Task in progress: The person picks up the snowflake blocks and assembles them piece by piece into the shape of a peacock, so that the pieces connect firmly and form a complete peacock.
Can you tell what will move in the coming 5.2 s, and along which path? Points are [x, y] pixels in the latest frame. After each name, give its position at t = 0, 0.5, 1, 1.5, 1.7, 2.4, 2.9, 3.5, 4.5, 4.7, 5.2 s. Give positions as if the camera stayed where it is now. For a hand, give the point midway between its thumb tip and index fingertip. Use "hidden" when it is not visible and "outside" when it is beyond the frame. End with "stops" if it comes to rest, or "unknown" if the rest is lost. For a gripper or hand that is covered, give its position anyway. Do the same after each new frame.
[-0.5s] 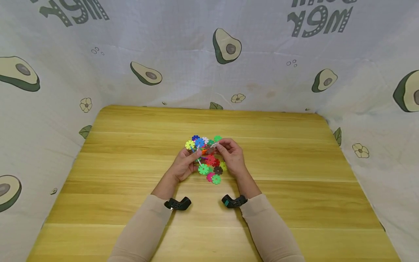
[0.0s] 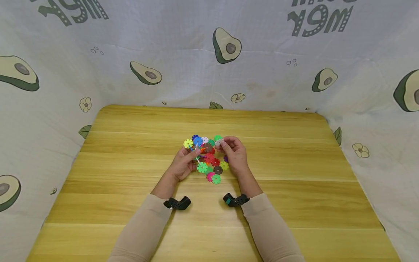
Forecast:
multicolored snowflake block assembly: [200, 152] [194, 147] [197, 149] [200, 152] [200, 152] [200, 153] [200, 152] [195, 145] [200, 154] stops
white snowflake block: [219, 143] [216, 146] [213, 149] [210, 151] stops
orange snowflake block: hidden [206, 163] [211, 155] [215, 146] [215, 146] [215, 146] [214, 145] [204, 133] [214, 149] [217, 152] [215, 154]
red snowflake block: [216, 162] [216, 162] [216, 162] [216, 162] [216, 162] [216, 162] [216, 162] [215, 161] [219, 144] [217, 146] [215, 148]
left hand: [207, 147] [200, 142] [204, 146] [208, 149] [208, 148] [208, 149] [208, 148] [202, 143] [210, 151] stops
right hand: [228, 143] [214, 156] [216, 156] [226, 143] [225, 144] [225, 145] [224, 144] [221, 163] [229, 143] [227, 144] [225, 147]

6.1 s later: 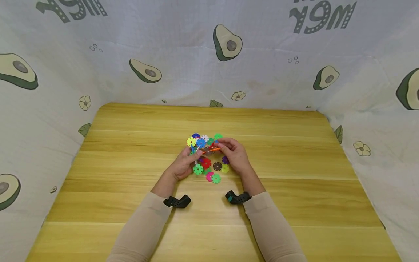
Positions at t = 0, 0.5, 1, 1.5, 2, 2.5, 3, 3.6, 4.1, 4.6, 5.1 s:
multicolored snowflake block assembly: [201, 154] [195, 148] [196, 148] [196, 148] [197, 148] [198, 148] [199, 149] [195, 145] stops
orange snowflake block: [215, 150] [208, 140] [209, 140] [209, 140] [210, 140] [211, 139] [211, 140] [206, 134] stops
red snowflake block: [215, 146] [203, 136] [203, 136] [204, 137] [205, 137] [206, 138] [206, 137] [201, 132] [198, 128] [201, 130] [201, 130]
green snowflake block: [218, 137] [216, 137] [219, 148] [217, 146] [211, 145] [212, 144] [211, 146] [209, 140] [207, 136] stops
left hand: [210, 148] [204, 142] [205, 143] [206, 145] [208, 146] [208, 147] [208, 145] [204, 141] [205, 143] stops

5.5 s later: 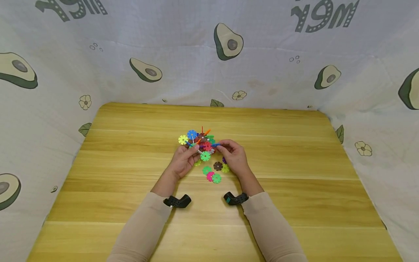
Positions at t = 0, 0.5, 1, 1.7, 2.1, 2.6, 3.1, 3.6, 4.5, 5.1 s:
multicolored snowflake block assembly: [198, 143] [196, 142] [194, 141] [199, 144] [198, 144] [199, 144] [198, 144] [197, 144] [190, 139] [193, 144]
white snowflake block: [212, 151] [212, 151] [211, 150] [215, 144] [214, 145] [214, 144] [213, 144] [212, 143] [202, 132] [203, 136]
orange snowflake block: [208, 132] [205, 130] [202, 128] [210, 135] [208, 134] [208, 134] [209, 133] [207, 133] [193, 125] [195, 131]
red snowflake block: [202, 130] [198, 128] [195, 126] [205, 132] [203, 131] [203, 130] [203, 131] [201, 129] [187, 125] [189, 133]
blue snowflake block: [216, 145] [214, 143] [211, 141] [214, 151] [214, 150] [214, 150] [214, 151] [213, 148] [206, 137] [208, 138]
left hand: [207, 145] [206, 143] [205, 143] [205, 144] [204, 144] [205, 143] [204, 144] [203, 142] [187, 131] [195, 135]
right hand: [225, 146] [221, 146] [218, 150] [226, 143] [225, 144] [225, 144] stops

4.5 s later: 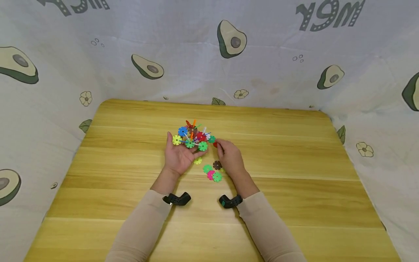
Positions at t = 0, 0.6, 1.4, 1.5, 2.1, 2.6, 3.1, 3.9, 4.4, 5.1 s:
multicolored snowflake block assembly: [191, 138] [195, 143] [195, 144] [195, 144] [195, 144] [189, 138] [189, 136] [193, 140] [197, 151] [200, 158]
white snowflake block: [204, 131] [205, 134] hidden hidden hidden [198, 130] [199, 128] [203, 138] [204, 160] [205, 170]
orange snowflake block: [194, 124] [196, 129] [197, 131] [197, 131] [197, 132] [188, 125] [189, 123] [200, 129] [208, 148] [213, 159]
red snowflake block: [189, 124] [190, 131] [190, 133] [190, 133] [191, 133] [182, 127] [184, 126] [195, 126] [206, 144] [212, 154]
green snowflake block: hidden hidden hidden hidden hidden hidden hidden [202, 134] [206, 153] [209, 164]
blue snowflake block: [208, 136] [210, 136] hidden hidden hidden hidden hidden [206, 144] [202, 164] [201, 174]
red snowflake block: [215, 144] [215, 141] [212, 142] [212, 142] [211, 144] [204, 136] [204, 137] [204, 149] [196, 167] [194, 174]
yellow snowflake block: [198, 161] [198, 161] [198, 161] [198, 161] [198, 161] [197, 159] [201, 155] [215, 142] [217, 139] [211, 143]
left hand: [189, 129] [196, 133] [198, 134] [198, 134] [198, 134] [189, 130] [188, 130] [192, 130] [205, 138] [215, 148]
right hand: [223, 144] [223, 142] [221, 144] [221, 144] [220, 144] [209, 156] [208, 156] [223, 142] [226, 139] [222, 143]

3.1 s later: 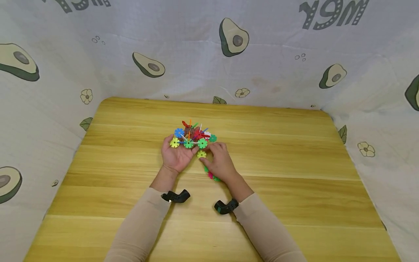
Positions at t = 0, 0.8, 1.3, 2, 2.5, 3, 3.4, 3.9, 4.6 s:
multicolored snowflake block assembly: [190, 135] [194, 139] [198, 150] [201, 157] [201, 158] [200, 154] [201, 154] [203, 158] [204, 163]
white snowflake block: [200, 127] [204, 137] [205, 159] [206, 169] [206, 170] [207, 164] [208, 164] [207, 174] [205, 177]
orange snowflake block: [191, 122] [201, 127] [209, 147] [214, 158] [213, 160] [212, 153] [213, 152] [215, 163] [214, 169]
red snowflake block: [185, 124] [196, 125] [207, 143] [213, 153] [212, 155] [211, 148] [212, 148] [216, 158] [216, 163]
green snowflake block: hidden [203, 133] [207, 152] [211, 163] [209, 164] [210, 158] [211, 157] [211, 166] [210, 172]
blue snowflake block: hidden [207, 143] [203, 163] [202, 173] [201, 174] [201, 175] [202, 176] [202, 176] [200, 181]
red snowflake block: [206, 136] [205, 148] [198, 166] [195, 173] [194, 174] [198, 171] [199, 171] [196, 176] [195, 178]
yellow snowflake block: [202, 154] [216, 141] [219, 138] [213, 142] [213, 144] [211, 140] [211, 140] [216, 147] [218, 152]
purple snowflake block: [225, 156] [225, 156] [225, 156] [225, 156] [225, 156] [225, 156] [227, 155] [224, 144] [216, 146]
left hand: [189, 129] [193, 129] [207, 137] [216, 148] [216, 149] [214, 143] [214, 142] [218, 152] [220, 154]
right hand: [209, 155] [224, 141] [228, 138] [223, 142] [221, 144] [233, 145] [232, 155] [233, 143] [225, 146]

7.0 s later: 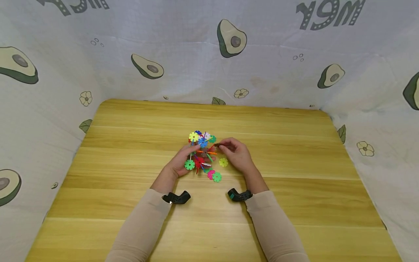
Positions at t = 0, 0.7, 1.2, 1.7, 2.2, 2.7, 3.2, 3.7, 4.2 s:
multicolored snowflake block assembly: [200, 153] [202, 155] [202, 155] [201, 157] [202, 158] [202, 158] [201, 152] [191, 142] [191, 141]
orange snowflake block: [212, 153] [214, 155] [215, 156] [214, 158] [214, 156] [214, 154] [213, 152] [203, 138] hidden
purple snowflake block: [205, 135] [207, 136] [207, 137] [206, 139] [206, 140] [205, 139] [203, 134] [188, 124] [188, 123]
brown snowflake block: [217, 145] [215, 145] [214, 146] [213, 146] [213, 147] [212, 147] [211, 141] [196, 129] [196, 129]
pink snowflake block: [211, 175] [211, 175] [211, 175] [211, 175] [211, 175] [211, 175] [211, 175] [210, 175] [214, 157]
light green snowflake block: [217, 177] [217, 177] [217, 177] [217, 177] [217, 177] [217, 177] [217, 177] [217, 178] [218, 158]
left hand: [212, 146] [211, 143] [209, 144] [210, 146] [206, 147] [213, 150] [209, 141] [197, 132] [196, 131]
right hand: [227, 146] [224, 146] [224, 146] [222, 147] [222, 148] [221, 147] [223, 145] [214, 162] [221, 159]

